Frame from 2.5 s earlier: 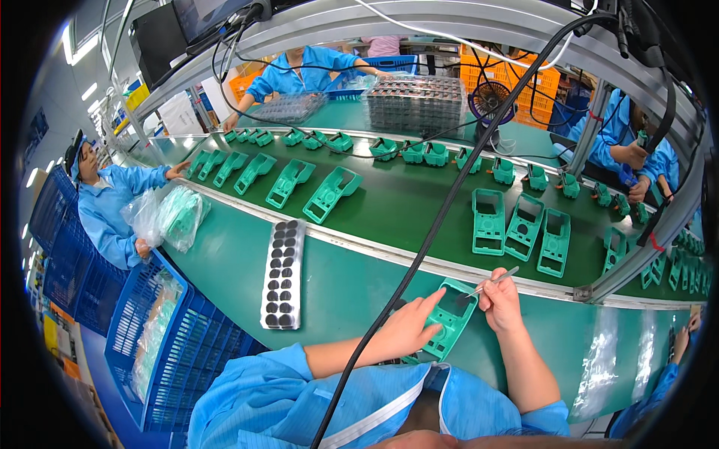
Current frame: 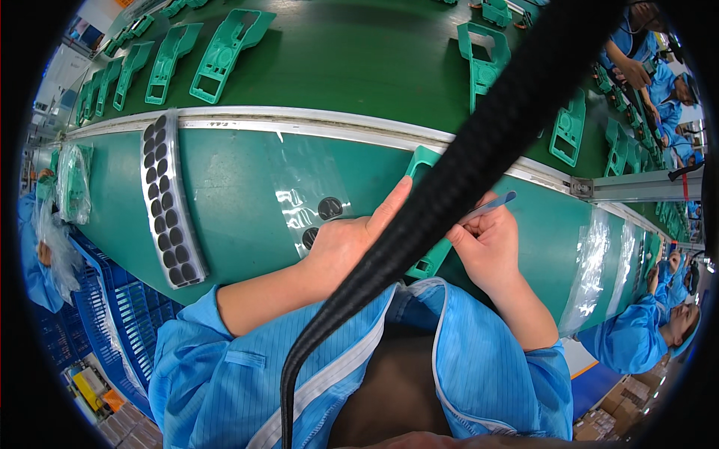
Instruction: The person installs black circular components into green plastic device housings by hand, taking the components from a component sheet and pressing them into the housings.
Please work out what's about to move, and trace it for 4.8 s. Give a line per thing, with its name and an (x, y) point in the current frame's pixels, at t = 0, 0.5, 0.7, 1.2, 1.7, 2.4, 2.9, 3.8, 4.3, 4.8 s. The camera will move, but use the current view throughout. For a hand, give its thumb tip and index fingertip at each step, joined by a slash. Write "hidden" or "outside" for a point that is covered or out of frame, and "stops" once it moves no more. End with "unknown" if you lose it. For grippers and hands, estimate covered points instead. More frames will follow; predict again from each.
green plastic housing: (427, 213) (426, 238) (425, 234) (423, 224) (418, 215) (412, 208) (406, 207) (402, 204) (394, 201) (394, 204)
metal tweezers: hidden (476, 209) (472, 209) (469, 210) (466, 208) (457, 207) (450, 204) (457, 193) (451, 189) (447, 183)
black circular component: hidden hidden (415, 240) (411, 238) (406, 235) (401, 233) (394, 232) (391, 227) (388, 224) (386, 219)

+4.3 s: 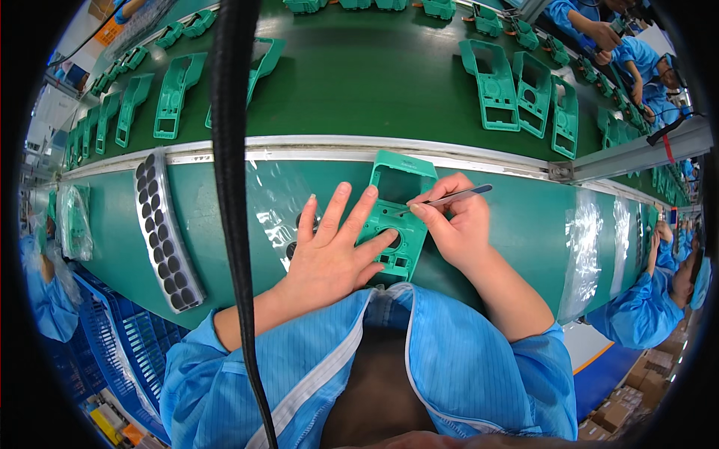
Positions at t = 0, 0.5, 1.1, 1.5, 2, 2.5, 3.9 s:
green plastic housing: (394, 217) (394, 219) (385, 198) (431, 76) (459, 78) stops
metal tweezers: (449, 199) (445, 193) (444, 123) (442, 85) (398, 176) (395, 163) hidden
clear sheet of black discs: (279, 227) (279, 227) (279, 227) (279, 227) (279, 227) (323, 228) (313, 228)
black circular component: (390, 238) (387, 234) (384, 202) (430, 81) (437, 77) stops
left hand: (373, 267)/(389, 240) (371, 266)/(382, 243) (320, 208)/(308, 164) (302, 207)/(289, 164) (291, 199)/(262, 139) (290, 191)/(276, 150) (328, 233)/(347, 209)
right hand: (415, 206)/(430, 199) (426, 197)/(438, 188) (405, 200)/(414, 201) (432, 98)/(449, 91) (406, 153)/(386, 179) (391, 156)/(382, 165) (351, 229)/(358, 221)

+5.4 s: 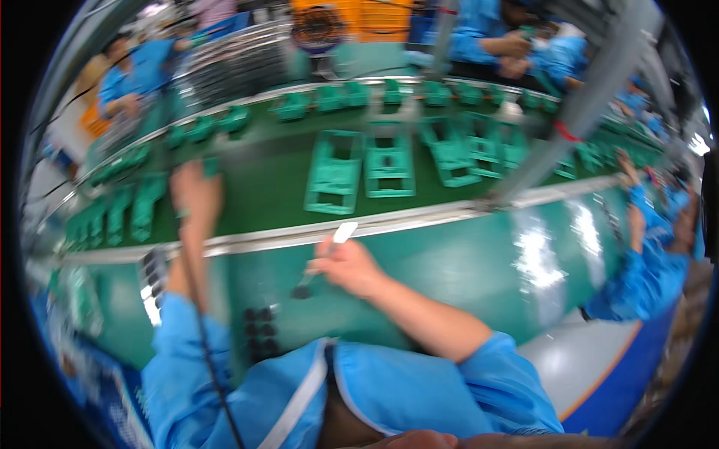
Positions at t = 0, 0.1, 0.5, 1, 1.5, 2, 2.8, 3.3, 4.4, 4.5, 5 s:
green plastic housing: (202, 180) (133, 224) (185, 203) (299, 286) (302, 291) (295, 287) (292, 288) (287, 288) (292, 289) (292, 288) (304, 292)
metal tweezers: (326, 256) (280, 272) (298, 254) (329, 232) (334, 265) (337, 261) (313, 290) (318, 277) (333, 263) stops
black circular component: (301, 292) (266, 315) (275, 295) (290, 278) (304, 302) (303, 303) (301, 304) (296, 306) hidden hidden (303, 301)
left hand: (213, 174)/(200, 166) (118, 228)/(118, 220) (174, 217)/(180, 218) (277, 319)/(267, 282) (292, 329)/(271, 281) (288, 323)/(283, 281) (288, 324)/(285, 286) (285, 324)/(282, 288) (288, 327)/(297, 309) (288, 327)/(297, 309) (292, 326)/(304, 311)
right hand: (312, 263)/(319, 257) (270, 286)/(275, 273) (285, 260)/(292, 257) (314, 241)/(322, 231) (321, 282)/(327, 265) (318, 280)/(326, 268) (315, 282)/(322, 271) (309, 283)/(316, 272) (311, 282)/(319, 273) stops

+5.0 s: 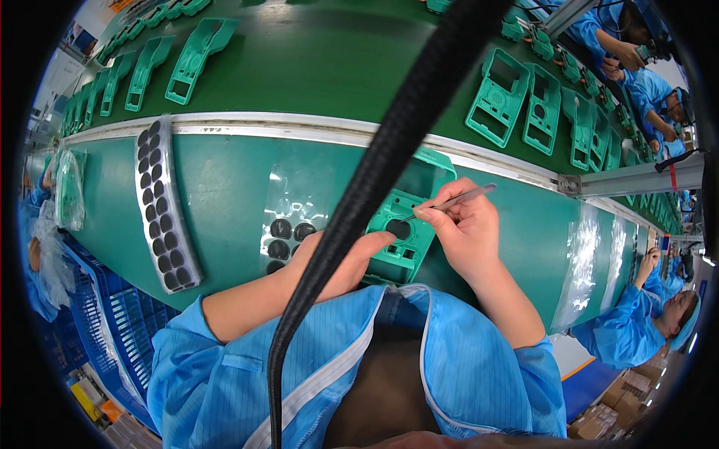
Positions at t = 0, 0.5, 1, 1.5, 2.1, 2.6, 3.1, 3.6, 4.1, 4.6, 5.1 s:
green plastic housing: (407, 219) (410, 214) (408, 214) (404, 214) (409, 220) (413, 226) (403, 214) (441, 97) (463, 80) stops
metal tweezers: (452, 202) (454, 202) (450, 201) (467, 186) (457, 185) (452, 182) (468, 186) (470, 102) (443, 185) (412, 204) (420, 192)
clear sheet of black discs: (292, 222) (292, 222) (292, 222) (292, 222) (292, 222) (292, 222) (292, 222) (292, 222) (326, 242) (352, 233) (351, 235)
black circular component: (398, 229) (403, 230) (402, 231) (396, 229) (403, 231) (409, 233) (401, 221) (438, 99) (463, 83) stops
left hand: (365, 253)/(391, 240) (360, 254)/(391, 242) (359, 257)/(395, 243) (357, 256)/(393, 243) (367, 249)/(394, 226) (372, 251)/(400, 234) (369, 241)/(390, 217) (296, 212)/(271, 155) (321, 207)/(300, 151) (341, 222)/(351, 194) (344, 226)/(353, 196)
right hand: (422, 207)/(435, 203) (422, 211)/(435, 205) (418, 211)/(433, 204) (439, 191)/(455, 180) (428, 188)/(443, 182) (427, 185)/(441, 178) (460, 193)/(457, 188) (462, 118)/(469, 124) (448, 166)/(413, 186) (377, 222)/(375, 213) (379, 214)/(382, 210)

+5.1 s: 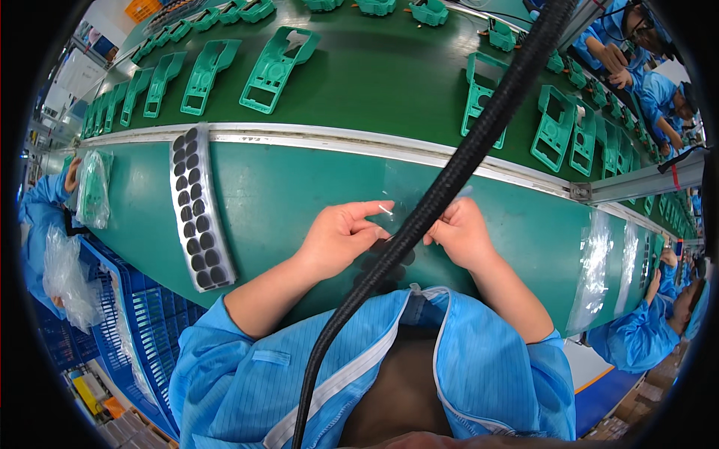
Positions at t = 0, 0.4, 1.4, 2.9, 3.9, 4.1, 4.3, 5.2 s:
green plastic housing: (209, 76) (209, 76) (209, 76) (401, 216) (371, 203) (370, 204) (369, 204) (365, 199)
metal tweezers: (452, 202) (446, 261) (444, 207) (459, 192) (437, 190) (437, 190) (433, 190) (428, 188)
clear sheet of black discs: (388, 241) (379, 240) (316, 182) stops
black circular component: hidden hidden (400, 236) (405, 217) (398, 223) (395, 223) (393, 222) (387, 219)
left hand: (380, 233)/(389, 206) (367, 229)/(377, 199) (394, 83)/(379, 45) (366, 224)/(369, 173) (368, 234)/(381, 186) (367, 233)/(380, 187) (366, 232)/(378, 187) (362, 231)/(375, 191)
right hand: (414, 222)/(417, 219) (419, 264)/(427, 264) (437, 208)/(446, 204) (442, 197)/(458, 187) (418, 198)/(432, 190) (417, 198)/(431, 190) (414, 198)/(427, 190) (408, 197)/(421, 190)

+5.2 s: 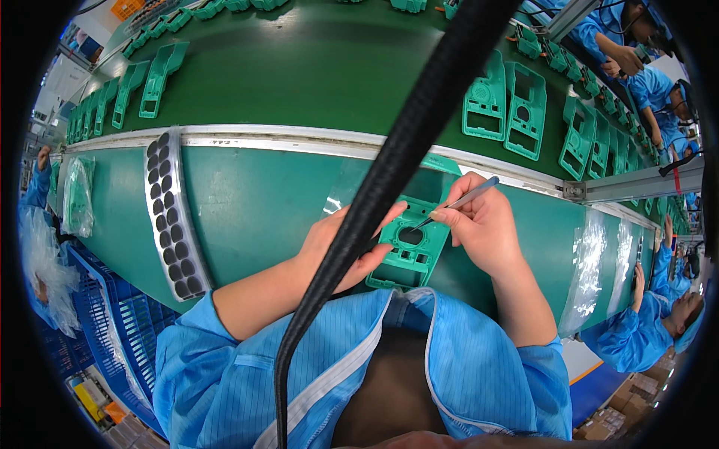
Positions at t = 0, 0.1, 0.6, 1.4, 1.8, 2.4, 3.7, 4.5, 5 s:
green plastic housing: (413, 227) (413, 226) (412, 217) (409, 216) (407, 215) (400, 213) (386, 209) (416, 88) (414, 77)
metal tweezers: (458, 202) (458, 201) (454, 201) (444, 199) (439, 199) (457, 182) (491, 173) (463, 108) (418, 185)
clear sheet of black discs: (337, 202) (337, 202) (337, 202) (337, 202) (337, 202) (337, 202) (337, 202) (286, 257) (329, 244)
black circular component: (410, 235) (410, 234) (406, 233) (398, 230) (395, 229) (391, 227) (382, 218) (415, 92) (413, 81)
left hand: (383, 250)/(400, 206) (383, 249)/(400, 207) (378, 247)/(400, 220) (366, 243)/(392, 245) (367, 243)/(392, 246) (363, 245)/(386, 245) (350, 241)/(385, 227) (330, 201)/(315, 144) (347, 217)/(320, 162)
right hand: (436, 212)/(451, 205) (435, 212)/(450, 205) (431, 212)/(445, 207) (421, 210)/(434, 204) (418, 209)/(431, 204) (430, 189)/(446, 182) (476, 167)/(469, 164) (450, 105)/(458, 108) (431, 160)/(413, 182)

